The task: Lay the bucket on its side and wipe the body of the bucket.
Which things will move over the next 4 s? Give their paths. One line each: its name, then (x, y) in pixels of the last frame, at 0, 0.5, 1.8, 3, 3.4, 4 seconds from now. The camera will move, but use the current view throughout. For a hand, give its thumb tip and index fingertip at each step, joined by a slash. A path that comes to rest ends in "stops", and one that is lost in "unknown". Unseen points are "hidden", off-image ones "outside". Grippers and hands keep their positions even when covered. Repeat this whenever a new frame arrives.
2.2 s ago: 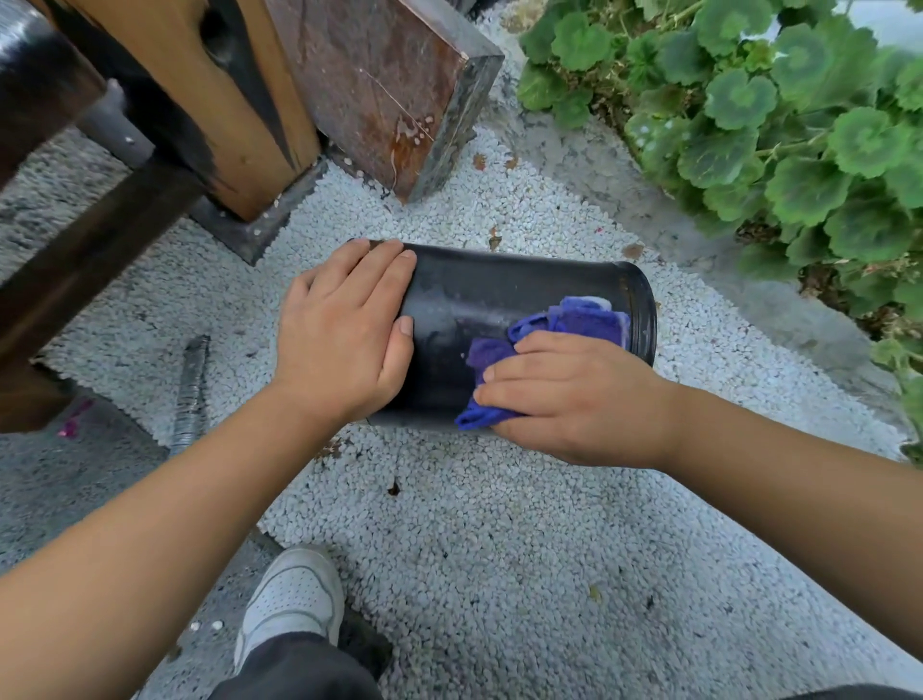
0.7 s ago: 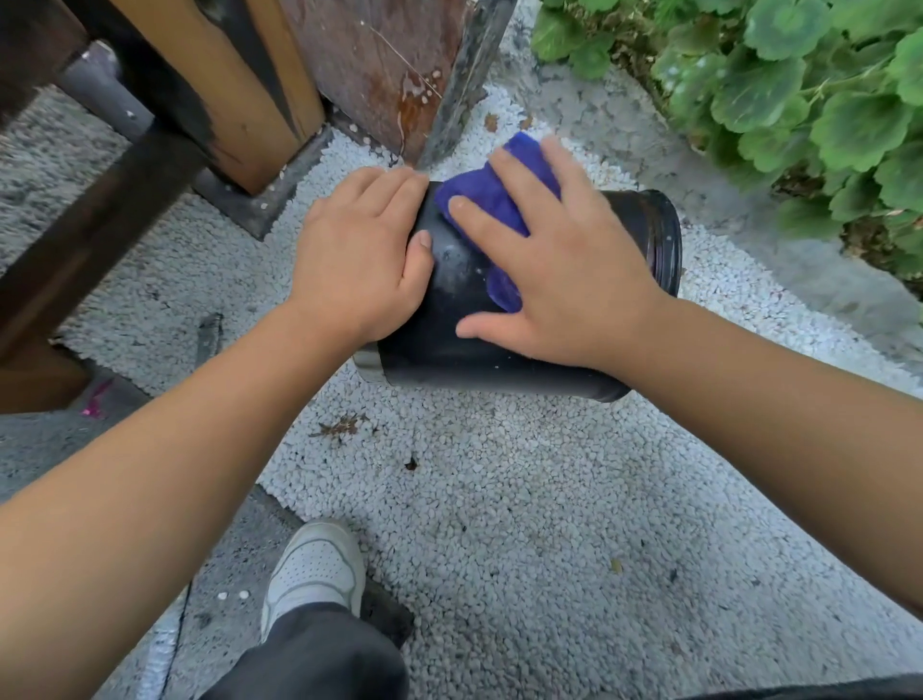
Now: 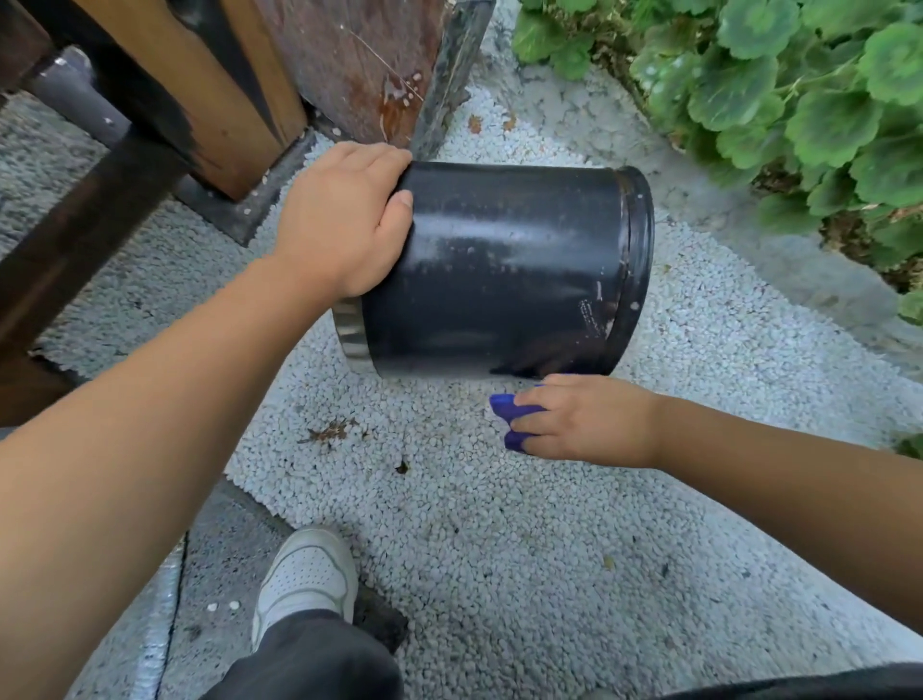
black metal bucket: (493, 271) (479, 260) (469, 249) (467, 245) (485, 215) (482, 195)
purple rag: (516, 419) (688, 293) (539, 320) (616, 360) (648, 291) (645, 257)
left hand: (401, 191)/(397, 155) (423, 155)/(398, 158) (455, 219)/(431, 157) (373, 314)/(361, 332) (395, 138)/(367, 167) (490, 121)/(477, 80)
right hand: (549, 428)/(528, 437) (682, 307)/(703, 246) (571, 339)/(540, 318) (614, 364)/(610, 298) (655, 291)/(642, 263) (649, 251)/(637, 238)

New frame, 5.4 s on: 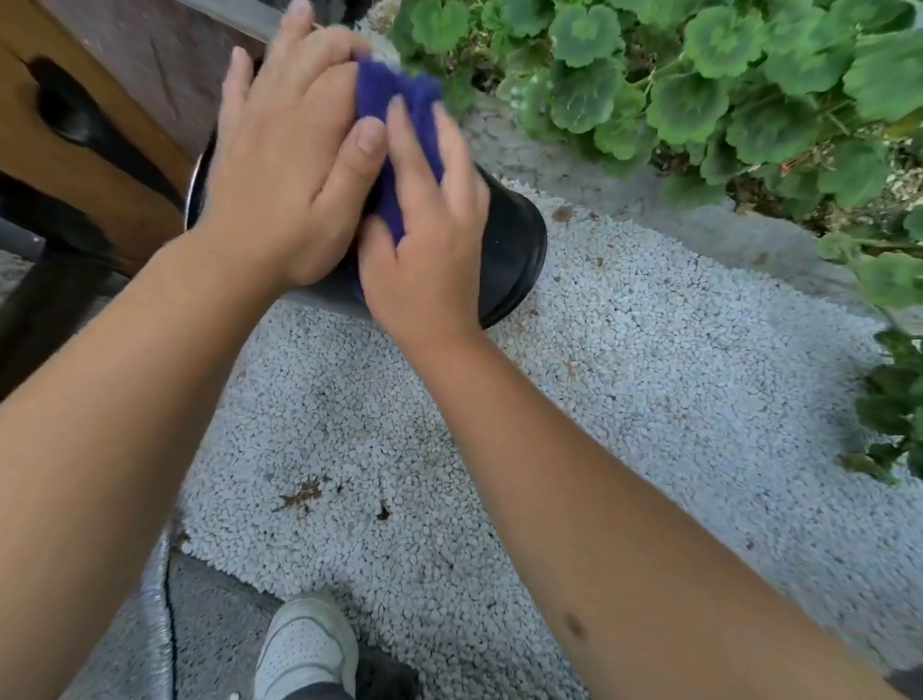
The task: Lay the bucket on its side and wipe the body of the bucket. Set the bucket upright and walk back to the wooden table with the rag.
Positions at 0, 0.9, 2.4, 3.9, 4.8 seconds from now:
black metal bucket: (382, 202) (391, 205) (377, 228) (462, 265) (415, 235)
purple rag: (397, 137) (560, 328) (421, 273) (625, 286) (576, 363)
left hand: (376, 110)/(373, 81) (477, 178)/(453, 89) (401, 100)/(376, 49) (406, 358)/(360, 318) (273, 182)/(228, 128)
right hand: (377, 209)/(391, 119) (563, 302)/(544, 294) (403, 346)/(421, 263) (562, 232)/(571, 242) (553, 329)/(494, 290)

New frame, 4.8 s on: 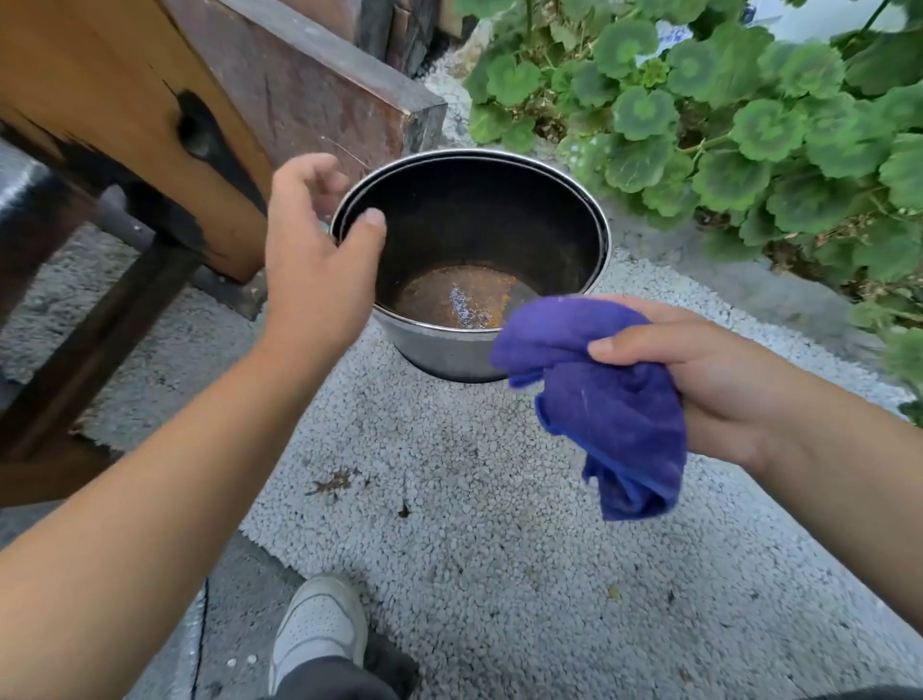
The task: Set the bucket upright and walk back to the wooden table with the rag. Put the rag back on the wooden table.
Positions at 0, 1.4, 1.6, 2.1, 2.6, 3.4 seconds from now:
black metal bucket: (470, 264) (470, 291) (470, 291) (470, 291) (470, 291) hidden
purple rag: (606, 397) (597, 171) outside hidden hidden hidden
left hand: (371, 218)/(342, 172) (444, 54)/(502, 23) outside unknown
right hand: (590, 367)/(542, 327) (722, 144)/(724, 102) outside unknown

